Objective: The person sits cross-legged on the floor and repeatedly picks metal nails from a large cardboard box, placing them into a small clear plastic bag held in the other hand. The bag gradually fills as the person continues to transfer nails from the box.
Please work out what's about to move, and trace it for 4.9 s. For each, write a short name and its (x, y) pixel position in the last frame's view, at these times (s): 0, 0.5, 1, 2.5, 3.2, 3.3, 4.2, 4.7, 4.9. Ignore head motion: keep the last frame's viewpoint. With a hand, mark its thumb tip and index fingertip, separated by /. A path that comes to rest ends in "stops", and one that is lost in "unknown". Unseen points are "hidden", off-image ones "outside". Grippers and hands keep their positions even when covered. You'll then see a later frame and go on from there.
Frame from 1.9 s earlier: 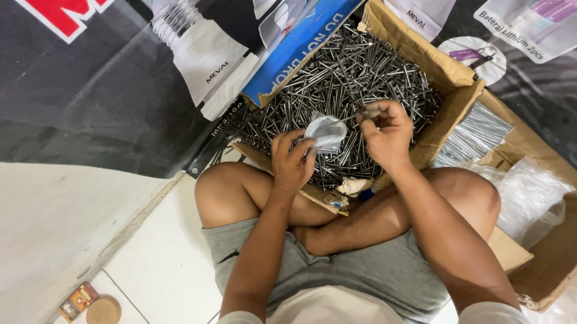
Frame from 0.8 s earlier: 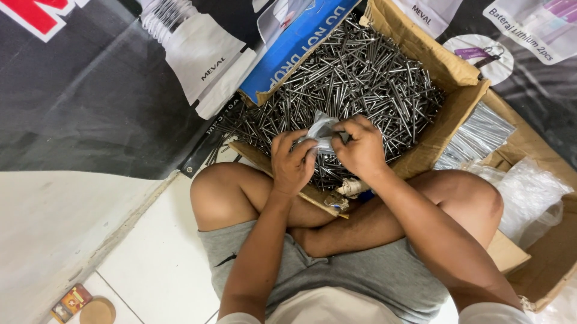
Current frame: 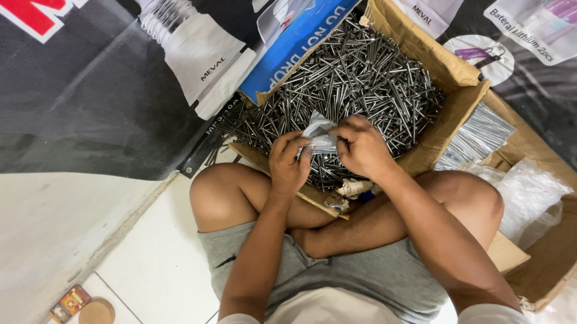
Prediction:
small clear plastic bag: (320, 134) (321, 135) (319, 135) (317, 146) (322, 140) (319, 137) stops
left hand: (309, 144)/(310, 142) (304, 143)/(307, 141) (301, 142)/(304, 138) (305, 156)/(311, 140) (310, 152)/(315, 145) (306, 149)/(312, 142) stops
right hand: (337, 141)/(330, 135) (343, 140)/(332, 133) (344, 137)/(333, 135) (323, 153)/(319, 148) (339, 138)/(332, 132) (335, 145)/(329, 138) (328, 138)/(329, 136) (325, 142)/(325, 138) (323, 142)/(320, 138)

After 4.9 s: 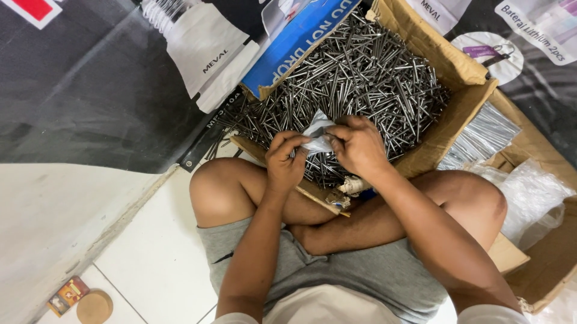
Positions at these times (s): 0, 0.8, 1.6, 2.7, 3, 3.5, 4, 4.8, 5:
small clear plastic bag: (318, 133) (318, 131) (320, 133) (323, 145) (320, 145) (311, 147) (316, 153) (319, 140) (322, 143)
left hand: (306, 143)/(309, 138) (315, 150)/(310, 129) (306, 153)/(315, 147) (300, 144)/(298, 140) (312, 148)/(303, 142) (297, 140)/(302, 138) (302, 148)/(296, 144) (300, 146)/(308, 141) (310, 149)/(311, 141)
right hand: (327, 138)/(324, 134) (339, 132)/(331, 126) (342, 133)/(334, 126) (336, 138)/(331, 128) (327, 150)/(335, 131) (325, 155)/(324, 145) (328, 155)/(326, 137) (332, 132)/(334, 129) (334, 133)/(335, 128)

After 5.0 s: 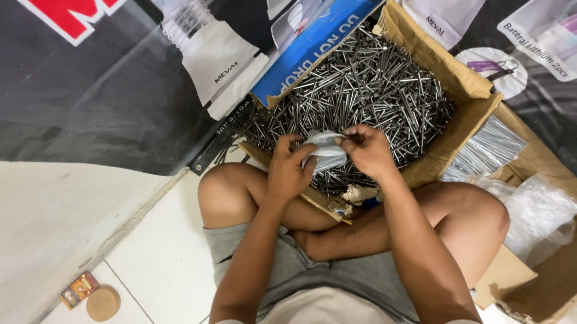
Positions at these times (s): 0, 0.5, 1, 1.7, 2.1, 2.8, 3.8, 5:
small bunch of metal nails: hidden hidden hidden (361, 116) (353, 123) (356, 135) (337, 149) hidden
left hand: (314, 156)/(314, 148) (325, 163)/(321, 150) (320, 162)/(317, 152) (318, 161)/(318, 155) (319, 161)/(317, 153) (321, 161)/(321, 153) (317, 164)/(319, 160) (315, 155)/(317, 153)
right hand: (337, 142)/(339, 136) (355, 142)/(344, 134) (347, 143)/(342, 133) (356, 114)/(353, 113) (350, 124)/(351, 117) (370, 134)/(362, 131) (346, 150)/(340, 148) (349, 162)/(342, 158)

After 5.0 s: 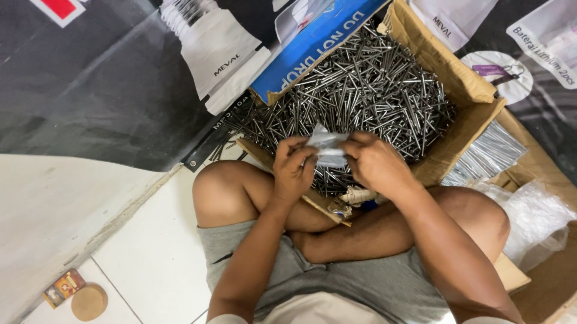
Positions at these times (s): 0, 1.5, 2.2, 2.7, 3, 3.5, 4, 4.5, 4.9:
small clear plastic bag: (328, 148) (330, 139) (331, 135) (330, 137) (333, 142) (326, 140) (327, 145) stops
small bunch of metal nails: hidden hidden hidden (357, 124) (378, 109) (345, 128) (341, 137) (333, 140) hidden
left hand: (314, 152)/(316, 150) (318, 149)/(316, 140) (323, 151)/(322, 132) (317, 150)/(320, 141) (313, 153)/(321, 145) (310, 148)/(316, 143) stops
right hand: (349, 160)/(341, 156) (357, 142)/(351, 130) (346, 149)/(348, 126) (351, 135)/(351, 126) (370, 110)/(374, 102) (346, 135)/(345, 126) (344, 147)/(338, 136) (333, 142)/(330, 138) (333, 143)/(330, 136)

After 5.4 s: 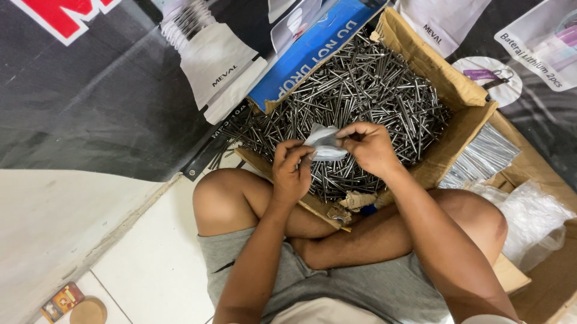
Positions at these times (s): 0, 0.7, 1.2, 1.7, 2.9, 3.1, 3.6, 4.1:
small bunch of metal nails: hidden hidden hidden hidden (357, 133) (338, 139) (326, 150) hidden
left hand: (309, 150)/(313, 147) (308, 154)/(313, 149) (321, 158)/(317, 151) (315, 159)/(314, 158) (314, 161)/(322, 155) stops
right hand: (338, 146)/(334, 138) (352, 132)/(348, 123) (349, 158)/(353, 148) (350, 154)/(351, 150) (348, 135)/(354, 127) (339, 145)/(338, 138) (333, 155)/(328, 150) (345, 138)/(341, 133)

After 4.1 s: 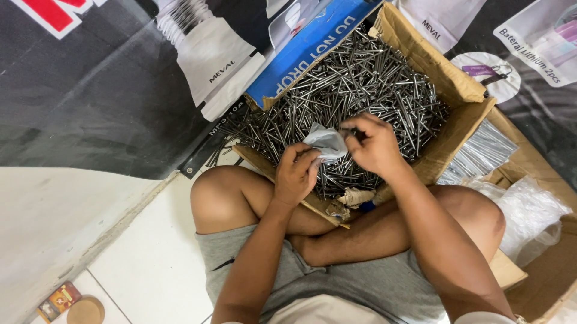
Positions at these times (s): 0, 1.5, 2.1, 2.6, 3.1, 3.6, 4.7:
small bunch of metal nails: hidden hidden hidden hidden (366, 128) (355, 130) (328, 148)
right hand: (343, 135)/(339, 130) (347, 128)/(342, 130) (353, 142)/(352, 136) (367, 156)/(366, 154) (360, 138)/(360, 129) (351, 129)/(368, 87) (330, 157)/(328, 151)

